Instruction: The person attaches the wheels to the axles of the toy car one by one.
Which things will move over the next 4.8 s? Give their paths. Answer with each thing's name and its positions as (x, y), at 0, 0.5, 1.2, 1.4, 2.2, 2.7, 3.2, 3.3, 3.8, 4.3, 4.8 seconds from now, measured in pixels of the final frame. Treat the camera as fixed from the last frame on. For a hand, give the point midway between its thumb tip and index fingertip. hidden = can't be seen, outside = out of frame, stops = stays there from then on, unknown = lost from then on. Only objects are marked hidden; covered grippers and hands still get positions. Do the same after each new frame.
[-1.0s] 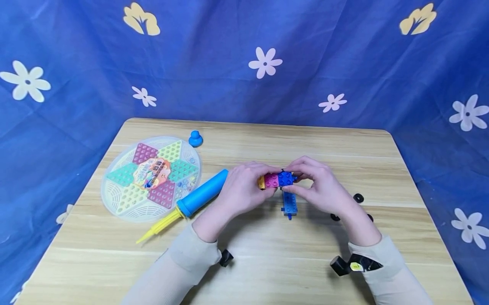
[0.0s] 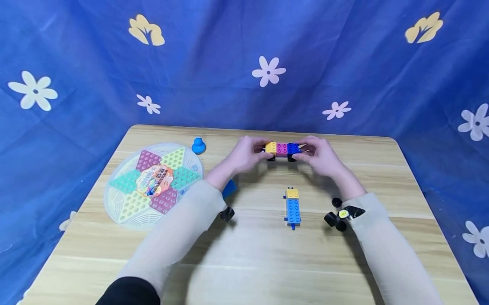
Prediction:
light blue and yellow toy car: (293, 208) (293, 208) (293, 208) (293, 208) (293, 208) (293, 208) (295, 207) (294, 207) (294, 198) (289, 194) (285, 191)
black toy wheel: (341, 226) (341, 226) (341, 226) (341, 226) (341, 226) (341, 226) (341, 226) (341, 226) (342, 221) (338, 211) (323, 202)
left hand: (261, 148) (259, 144) (257, 141) (254, 137) (275, 188) (283, 210) (287, 213) (287, 213) (286, 204) (280, 202) (277, 198)
right hand: (282, 150) (279, 145) (278, 145) (282, 145) (307, 178) (322, 205) (325, 222) (325, 224) (326, 222) (322, 213) (308, 205)

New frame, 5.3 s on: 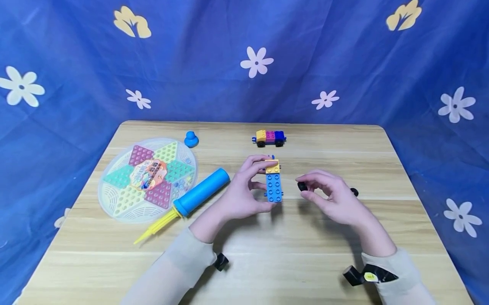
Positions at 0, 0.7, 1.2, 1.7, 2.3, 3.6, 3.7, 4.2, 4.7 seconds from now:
light blue and yellow toy car: (274, 180) (272, 179) (272, 181) (272, 182) (271, 181) (271, 180) (271, 181) (269, 182) (262, 181)
black toy wheel: (303, 186) (288, 191) (286, 193) (285, 193) (285, 193) (283, 193) (283, 193) (281, 194) (273, 191)
right hand: (287, 188) (278, 193) (275, 195) (272, 195) (272, 195) (271, 196) (271, 196) (272, 197) (300, 191)

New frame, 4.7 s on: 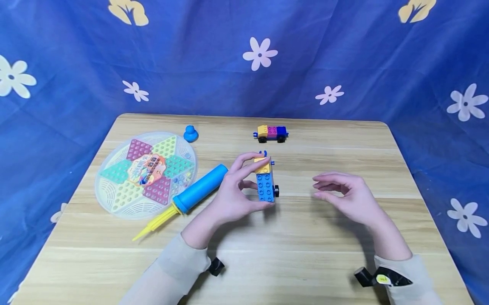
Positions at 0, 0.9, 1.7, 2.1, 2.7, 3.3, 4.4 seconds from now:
light blue and yellow toy car: (264, 180) (275, 186) (279, 185) (282, 183) (283, 176) (277, 173) (270, 177)
black toy wheel: (277, 191) (287, 200) (291, 201) (293, 200) (289, 195) (283, 192) (275, 194)
left hand: (259, 183) (266, 187) (270, 188) (272, 186) (270, 168) (267, 164) (260, 168)
right hand: (303, 190) (291, 195) (270, 199) (273, 198) (273, 192) (275, 189) (314, 186)

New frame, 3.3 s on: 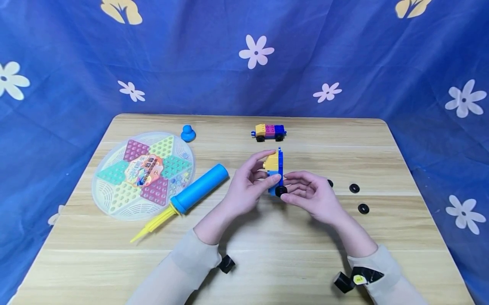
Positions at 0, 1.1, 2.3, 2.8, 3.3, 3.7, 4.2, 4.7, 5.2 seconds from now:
light blue and yellow toy car: (275, 173) (268, 177) (277, 179) (280, 181) (280, 182) (281, 185) (285, 183) (281, 175) (281, 177)
black toy wheel: (280, 191) (273, 194) (282, 197) (285, 200) (285, 200) (285, 203) (290, 202) (283, 197) (275, 195)
black toy wheel: (330, 183) (328, 184) (302, 171) (292, 171) (289, 172) (291, 176) (296, 175) (295, 174) (295, 182)
left hand: (265, 164) (258, 167) (268, 171) (272, 173) (273, 173) (274, 176) (278, 174) (270, 174) (269, 178)
right hand: (273, 188) (313, 185) (286, 174) (275, 174) (272, 174) (274, 177) (279, 176) (286, 177) (285, 178)

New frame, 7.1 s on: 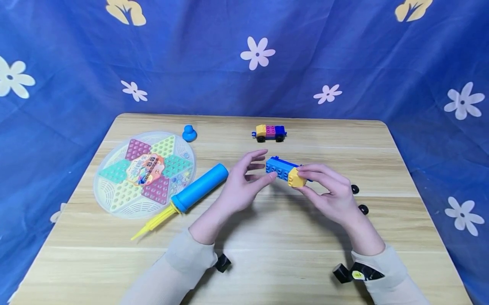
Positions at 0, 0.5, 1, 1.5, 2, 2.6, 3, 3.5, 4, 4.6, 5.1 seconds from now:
light blue and yellow toy car: (285, 172) (284, 168) (279, 165) (267, 165) (257, 170) (250, 168) (255, 167) (264, 166) (273, 163) stops
black toy wheel: hidden hidden hidden (269, 150) (260, 155) (253, 152) (259, 152) (269, 150) (279, 147) stops
black toy wheel: hidden hidden hidden (276, 173) (267, 178) (260, 175) (265, 176) (274, 174) (281, 173) hidden hidden
black toy wheel: (363, 209) (363, 209) (363, 209) (363, 209) (363, 209) (363, 209) (357, 205) (327, 184) (290, 176) (283, 176) (281, 178)
left hand: (259, 161) (261, 156) (262, 155) (252, 154) (244, 159) (237, 157) (242, 156) (253, 155) (263, 152) stops
right hand: (286, 181) (281, 183) (272, 186) (287, 182) (323, 181) (343, 206) (340, 206) (311, 187) (274, 181) (266, 182) (263, 182)

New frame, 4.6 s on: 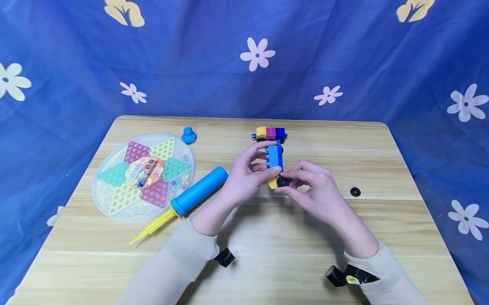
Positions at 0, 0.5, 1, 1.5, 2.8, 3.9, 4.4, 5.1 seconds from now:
light blue and yellow toy car: (274, 166) (272, 167) (271, 170) (269, 170) (265, 177) (268, 176) (273, 179) (278, 180)
black toy wheel: (281, 150) (279, 153) (279, 155) (277, 154) (271, 163) (276, 162) (281, 163) hidden
black toy wheel: (283, 181) (280, 183) (276, 187) (274, 188) (269, 193) (273, 195) (278, 199) (283, 202)
black toy wheel: (355, 192) (355, 192) (355, 192) (355, 192) (355, 192) (343, 176) (317, 171) (287, 170)
left hand: (266, 155) (263, 156) (262, 158) (260, 158) (254, 165) (258, 165) (263, 167) (270, 170)
right hand: (266, 185) (262, 185) (261, 189) (274, 187) (340, 194) (329, 177) (301, 171) (270, 170)

